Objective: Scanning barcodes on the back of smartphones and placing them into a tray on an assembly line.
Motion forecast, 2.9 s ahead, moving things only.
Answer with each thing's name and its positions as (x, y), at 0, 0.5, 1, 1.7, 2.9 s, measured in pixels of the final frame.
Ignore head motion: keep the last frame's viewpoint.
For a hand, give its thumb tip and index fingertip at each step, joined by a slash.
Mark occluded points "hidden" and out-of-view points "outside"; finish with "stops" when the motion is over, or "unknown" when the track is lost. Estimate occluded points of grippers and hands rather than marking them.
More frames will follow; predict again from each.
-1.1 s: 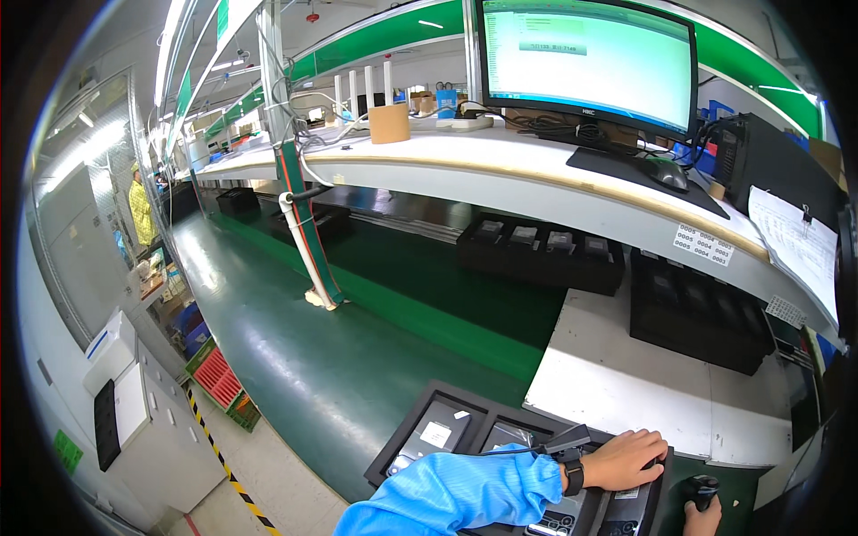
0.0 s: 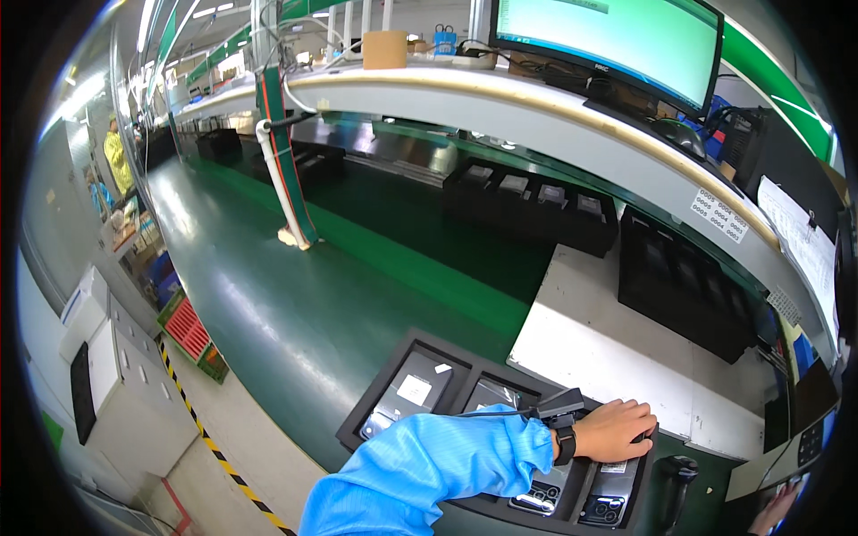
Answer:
black handheld barcode scanner: (676, 485) (676, 485) (676, 485) (676, 485) (576, 481)
dark smartphone with white barcode label: (611, 485) (611, 485) (611, 485) (609, 486) (618, 464)
left hand: (643, 445)/(640, 433) (649, 443)/(644, 432) (649, 444)/(645, 432) (633, 441)/(632, 423) (568, 432)/(576, 414)

